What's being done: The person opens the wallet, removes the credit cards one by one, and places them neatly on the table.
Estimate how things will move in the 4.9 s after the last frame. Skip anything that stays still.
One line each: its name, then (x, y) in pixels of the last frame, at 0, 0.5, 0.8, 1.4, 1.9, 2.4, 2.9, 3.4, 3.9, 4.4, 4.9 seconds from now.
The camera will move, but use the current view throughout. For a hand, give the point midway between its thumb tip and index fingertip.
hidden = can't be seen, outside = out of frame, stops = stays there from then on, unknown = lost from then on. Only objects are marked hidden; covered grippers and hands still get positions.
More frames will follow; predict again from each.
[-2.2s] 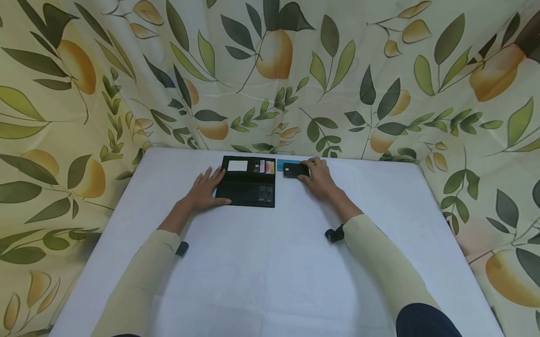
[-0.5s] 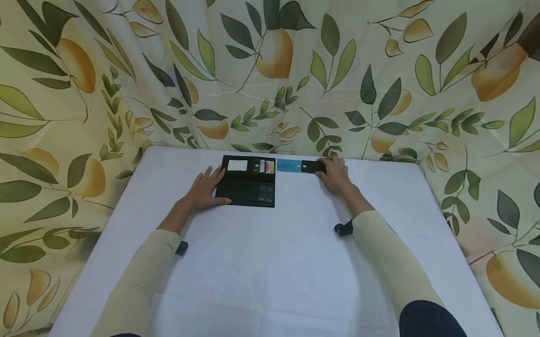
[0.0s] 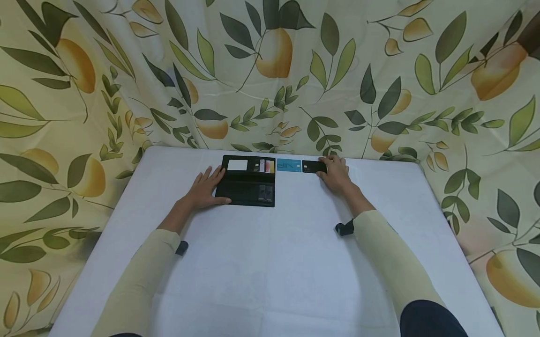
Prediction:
right hand: (328, 165) (328, 165) (328, 165) (324, 164) (309, 170) (299, 176) (291, 181) (281, 187) (273, 189) stops

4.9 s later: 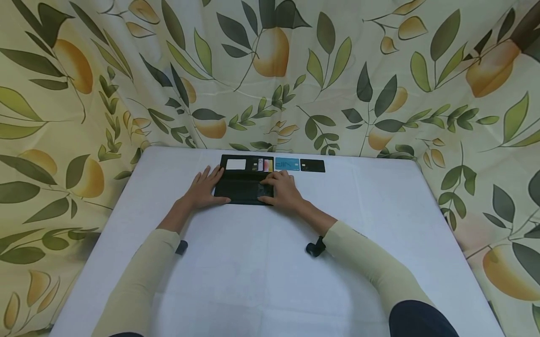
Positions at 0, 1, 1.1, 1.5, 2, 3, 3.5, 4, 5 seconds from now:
dark VIP credit card: (263, 191) (263, 191) (264, 191) (263, 191) (263, 191) (266, 190) (270, 191) (277, 188) (298, 176)
right hand: (269, 190) (275, 190) (276, 191) (277, 190) (273, 191) (278, 191) (283, 192) (291, 187) (311, 174)

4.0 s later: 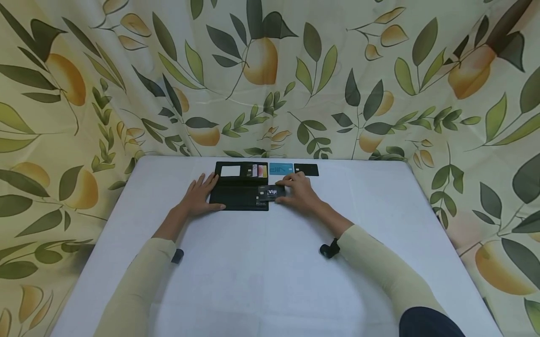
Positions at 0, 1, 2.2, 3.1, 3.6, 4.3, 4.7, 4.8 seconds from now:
dark VIP credit card: (272, 193) (291, 180) (311, 173) (320, 170) (325, 171) (330, 170) stops
right hand: (285, 191) (305, 177) (325, 171) (333, 169) (337, 168) (344, 168) stops

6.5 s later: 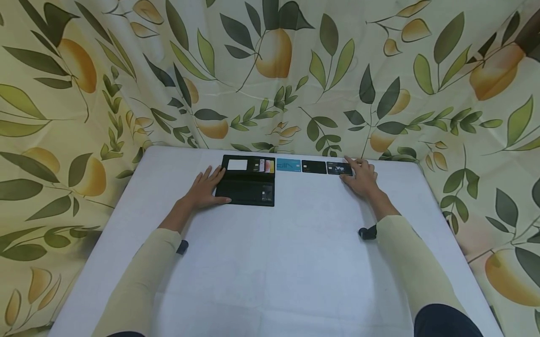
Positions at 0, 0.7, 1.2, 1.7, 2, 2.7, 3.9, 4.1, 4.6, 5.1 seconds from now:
right hand: (353, 165) (352, 167) (352, 165) (340, 165) (327, 168) (305, 179) (275, 191) stops

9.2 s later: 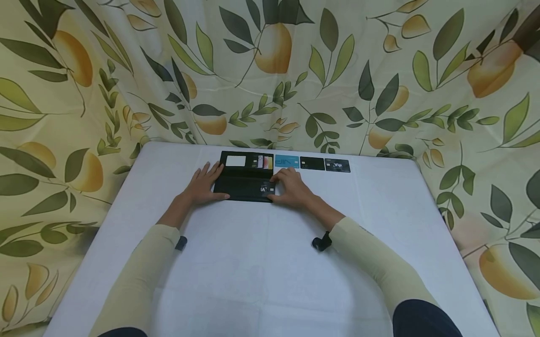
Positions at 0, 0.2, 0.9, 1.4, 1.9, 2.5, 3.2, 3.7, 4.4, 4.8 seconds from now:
dark VIP credit card: (267, 188) (267, 188) (268, 188) (269, 188) (272, 189) (282, 186) (296, 177) (306, 172) (316, 167) (323, 165)
right hand: (278, 189) (280, 189) (280, 190) (282, 190) (286, 189) (296, 186) (309, 176) (320, 170) (330, 165) (337, 165)

